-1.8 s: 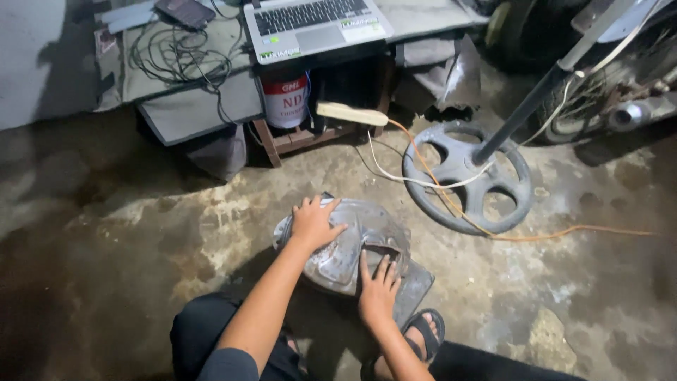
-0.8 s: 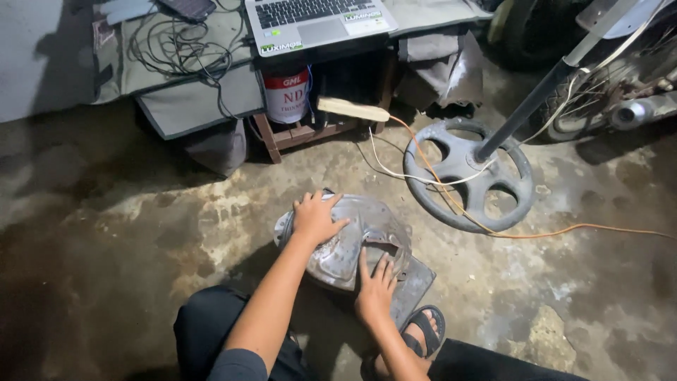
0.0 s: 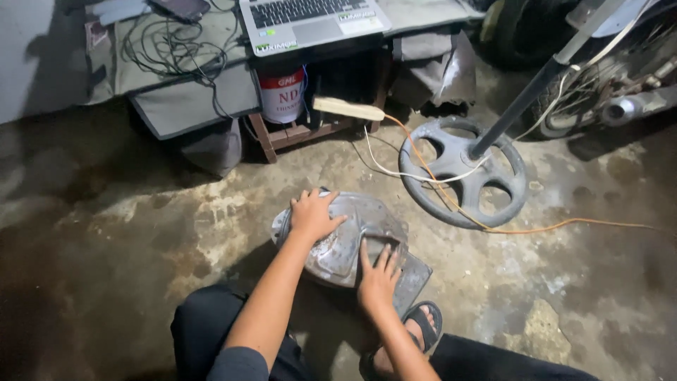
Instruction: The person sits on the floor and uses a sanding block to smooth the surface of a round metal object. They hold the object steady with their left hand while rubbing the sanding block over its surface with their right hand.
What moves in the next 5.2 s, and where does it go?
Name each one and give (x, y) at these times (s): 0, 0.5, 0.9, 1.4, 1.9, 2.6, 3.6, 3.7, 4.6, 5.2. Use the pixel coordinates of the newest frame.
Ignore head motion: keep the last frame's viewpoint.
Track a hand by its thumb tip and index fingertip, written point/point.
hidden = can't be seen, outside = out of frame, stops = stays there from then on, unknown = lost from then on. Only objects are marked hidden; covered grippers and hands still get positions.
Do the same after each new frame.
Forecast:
gray sandpaper block: (380, 253) (381, 242) (380, 257) (380, 248) (377, 249) (379, 234) (379, 240) (373, 252) (375, 247) (378, 242)
right hand: (367, 277)/(365, 242) (370, 272)/(366, 235) (371, 281)/(364, 246) (372, 270)/(364, 236) (365, 281)/(361, 239) (364, 270)/(365, 226) (369, 271)/(363, 231) (361, 286)/(359, 242) (366, 283)/(360, 238) (366, 278)/(363, 233)

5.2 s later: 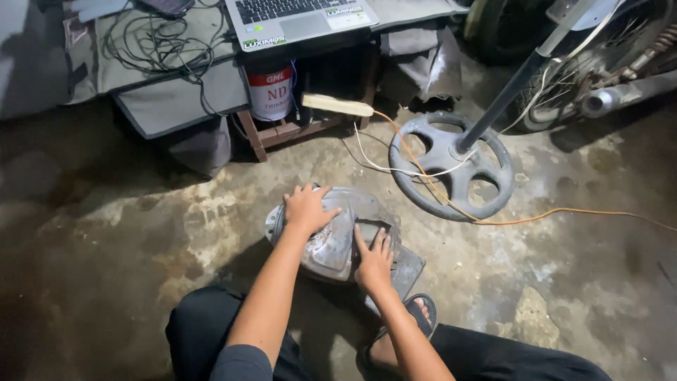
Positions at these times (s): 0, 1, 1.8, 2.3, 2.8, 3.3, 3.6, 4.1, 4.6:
gray sandpaper block: (372, 236) (374, 251) (373, 248) (373, 234) (375, 248) (372, 242) (370, 247) (372, 232) (371, 245)
right hand: (362, 272)/(358, 228) (366, 286)/(359, 241) (368, 283)/(359, 239) (368, 266)/(358, 227) (363, 273)/(358, 238) (366, 269)/(356, 233) (360, 283)/(355, 241) (364, 268)/(358, 225) (361, 284)/(356, 238)

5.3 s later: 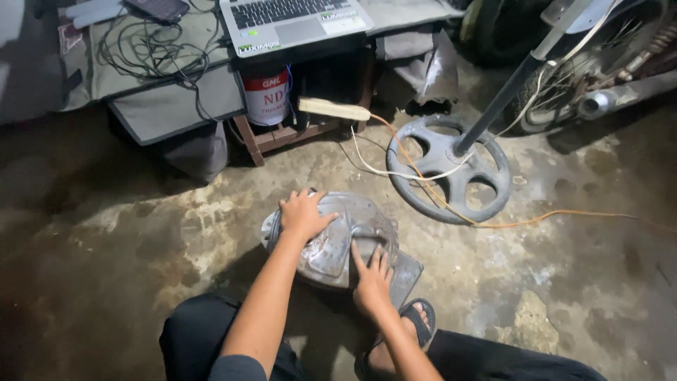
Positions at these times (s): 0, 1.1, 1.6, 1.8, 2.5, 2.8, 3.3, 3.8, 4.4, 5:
gray sandpaper block: (369, 252) (368, 255) (369, 246) (369, 241) (368, 238) (369, 235) (369, 244) (368, 252) (370, 238) (367, 252)
right hand: (360, 292)/(356, 244) (359, 292)/(354, 247) (358, 283)/(355, 240) (359, 279)/(353, 235) (362, 268)/(352, 231) (362, 266)/(352, 229) (359, 279)/(354, 236) (360, 288)/(354, 245) (359, 277)/(355, 232) (357, 289)/(353, 244)

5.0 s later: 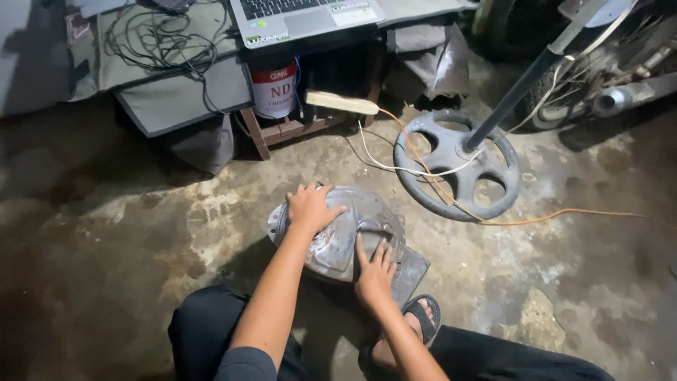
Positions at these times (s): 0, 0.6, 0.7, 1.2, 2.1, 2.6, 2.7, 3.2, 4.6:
right hand: (364, 284)/(360, 238) (364, 287)/(362, 241) (368, 282)/(364, 236) (367, 273)/(366, 228) (364, 285)/(362, 239) (366, 276)/(363, 232) (367, 278)/(361, 234) (369, 292)/(366, 250) (358, 258)/(360, 228)

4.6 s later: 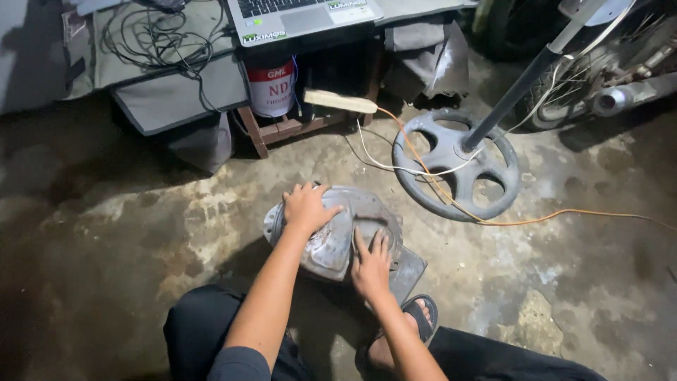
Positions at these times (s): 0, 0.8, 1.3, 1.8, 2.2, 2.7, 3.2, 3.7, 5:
gray sandpaper block: (370, 235) (370, 233) (368, 248) (370, 243) (371, 240) (371, 234) (370, 249) (371, 244) (372, 227)
right hand: (355, 258)/(358, 229) (354, 257)/(357, 230) (348, 268)/(353, 245) (350, 256)/(354, 237) (350, 256)/(358, 235) (351, 252)/(359, 231) (349, 268)/(354, 246) (350, 261)/(355, 239) (354, 242)/(357, 224)

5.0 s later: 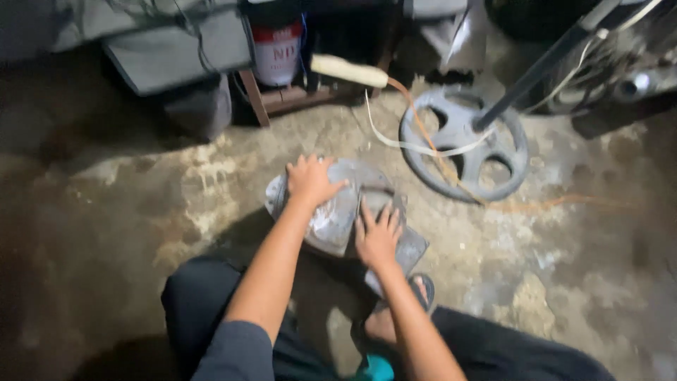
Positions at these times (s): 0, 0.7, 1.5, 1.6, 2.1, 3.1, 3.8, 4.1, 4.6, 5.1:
gray sandpaper block: (377, 205) (377, 211) (377, 210) (377, 214) (380, 215) (374, 225) (375, 224) (374, 231) (379, 217) (376, 214)
right hand: (357, 220)/(361, 202) (362, 224)/(366, 202) (359, 224)/(359, 204) (358, 230)/(356, 209) (360, 230)/(358, 213) (356, 239)/(354, 219) (359, 235)/(357, 219) (356, 242)/(354, 224) (359, 227)/(359, 210) (357, 227)/(358, 210)

